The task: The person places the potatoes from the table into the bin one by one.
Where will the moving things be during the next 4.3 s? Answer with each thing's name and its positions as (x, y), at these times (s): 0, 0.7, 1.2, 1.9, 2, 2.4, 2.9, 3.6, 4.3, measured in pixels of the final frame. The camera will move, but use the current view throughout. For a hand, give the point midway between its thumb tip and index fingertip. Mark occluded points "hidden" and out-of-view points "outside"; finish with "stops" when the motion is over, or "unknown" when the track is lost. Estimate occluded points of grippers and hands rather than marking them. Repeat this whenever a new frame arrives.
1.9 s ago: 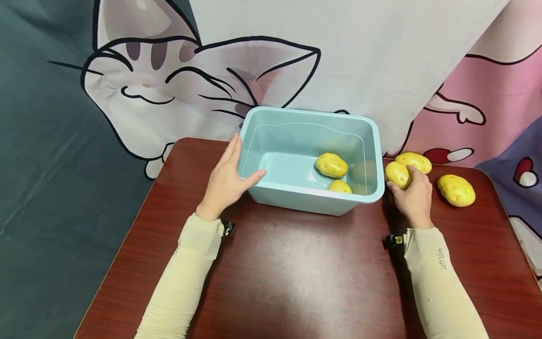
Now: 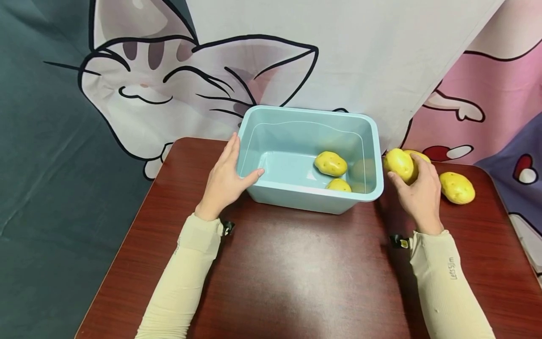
small yellow potato: (400, 165) (403, 160) (404, 157) (405, 152) (404, 152) (400, 150) (392, 150) (377, 153) (367, 153)
right hand: (402, 162) (406, 158) (407, 154) (407, 150) (406, 150) (401, 149) (395, 151) (379, 153) (365, 153)

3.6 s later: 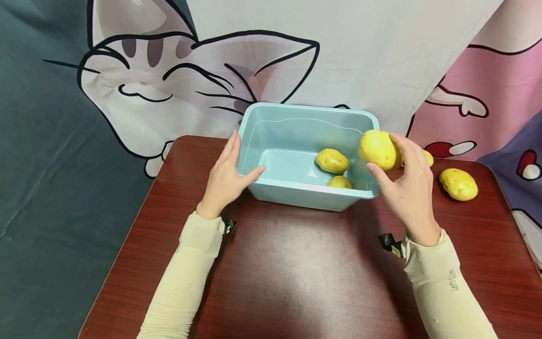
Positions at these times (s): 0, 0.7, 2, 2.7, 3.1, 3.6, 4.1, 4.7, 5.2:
small yellow potato: (379, 150) (370, 150) (354, 153) (289, 157) stops
right hand: (381, 150) (367, 150) (350, 154) (351, 155) (356, 154) (367, 153) (380, 148) (391, 146) (400, 146)

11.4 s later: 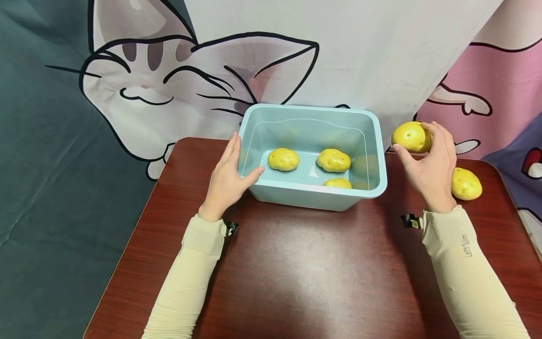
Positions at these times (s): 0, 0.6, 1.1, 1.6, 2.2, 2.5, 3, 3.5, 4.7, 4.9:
oval yellow potato: (412, 137) (406, 136) (401, 137) (393, 140) (372, 144) (364, 145) (352, 148) (311, 169) stops
right hand: (410, 135) (404, 135) (398, 137) (389, 140) (368, 147) (359, 148) (348, 150) (348, 151) (404, 146) (413, 147)

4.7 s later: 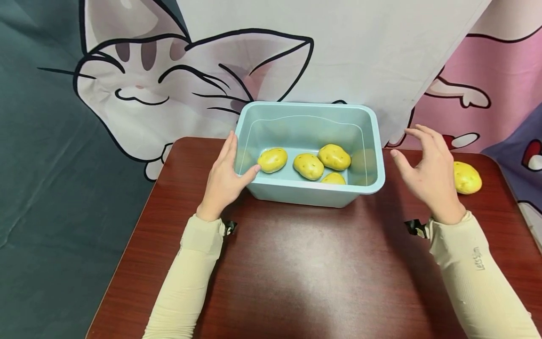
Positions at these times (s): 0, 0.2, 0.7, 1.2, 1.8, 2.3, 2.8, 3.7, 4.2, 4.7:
large yellow potato: (465, 178) (465, 178) (465, 178) (465, 178) (465, 178) (465, 178) (453, 172) stops
right hand: (401, 141) (410, 142) (422, 149) (431, 153) (446, 157) (456, 161) (459, 166) stops

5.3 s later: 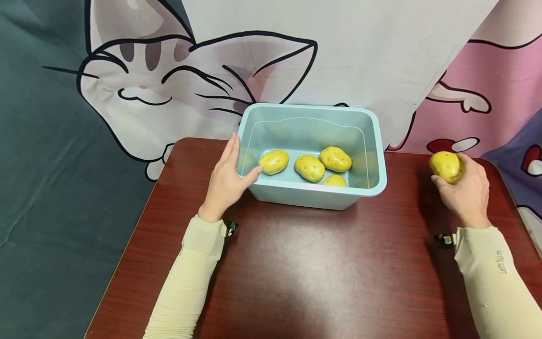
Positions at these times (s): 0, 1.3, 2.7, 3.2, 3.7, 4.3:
large yellow potato: (447, 167) (429, 152) (387, 147) (371, 146) (358, 150) (354, 158)
right hand: (450, 164) (428, 150) (385, 147) (369, 145) (357, 149) (354, 152)

